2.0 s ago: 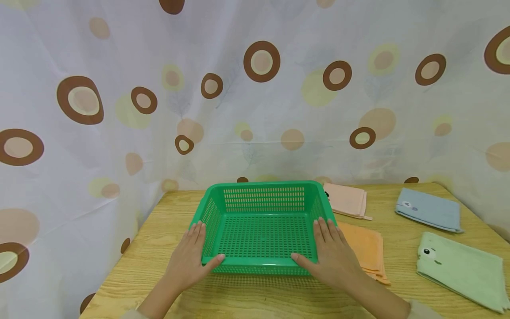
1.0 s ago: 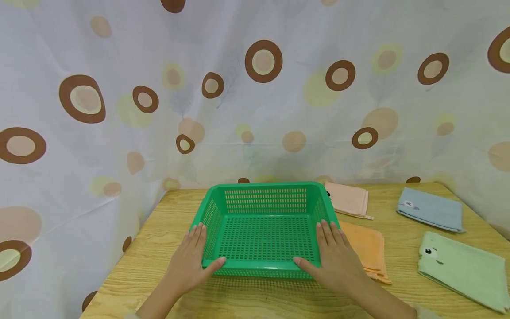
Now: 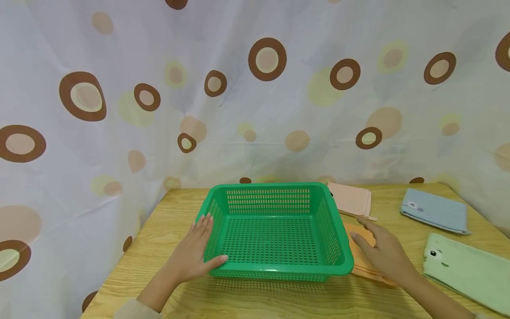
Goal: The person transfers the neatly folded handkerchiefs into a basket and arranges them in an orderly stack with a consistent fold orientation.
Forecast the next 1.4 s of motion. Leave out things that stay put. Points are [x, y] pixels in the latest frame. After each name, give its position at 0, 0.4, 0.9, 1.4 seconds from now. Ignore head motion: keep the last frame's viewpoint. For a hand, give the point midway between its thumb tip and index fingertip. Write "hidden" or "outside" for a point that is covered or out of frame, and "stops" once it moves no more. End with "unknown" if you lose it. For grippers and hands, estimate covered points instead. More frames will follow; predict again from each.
right hand: [354, 221] [371, 224] [385, 225] [395, 233]

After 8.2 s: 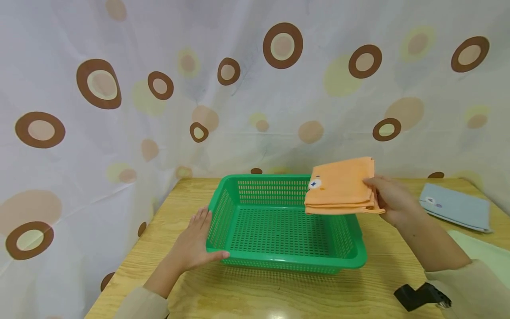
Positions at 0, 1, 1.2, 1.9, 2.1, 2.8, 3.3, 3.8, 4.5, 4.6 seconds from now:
folded orange handkerchief: hidden [302, 199] [294, 202] [274, 210] [269, 213] [255, 222] [248, 227] [248, 231] [254, 234] [254, 234]

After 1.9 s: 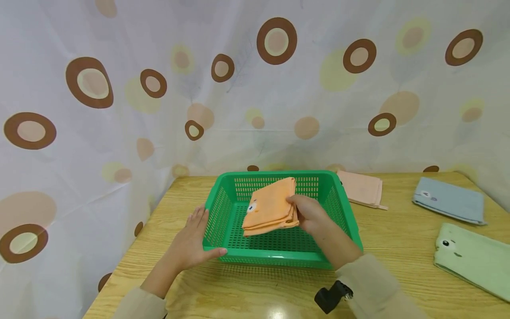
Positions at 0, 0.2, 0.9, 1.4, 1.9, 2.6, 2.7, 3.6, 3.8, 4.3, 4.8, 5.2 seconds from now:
folded orange handkerchief: [270, 207] [265, 210] [251, 220] [244, 225] [244, 229] [250, 232] stops
right hand: [289, 195] [286, 198] [270, 207] [264, 214] [262, 218] [269, 214] [270, 212] [294, 194] [296, 193] [307, 187] [321, 183] [331, 181]

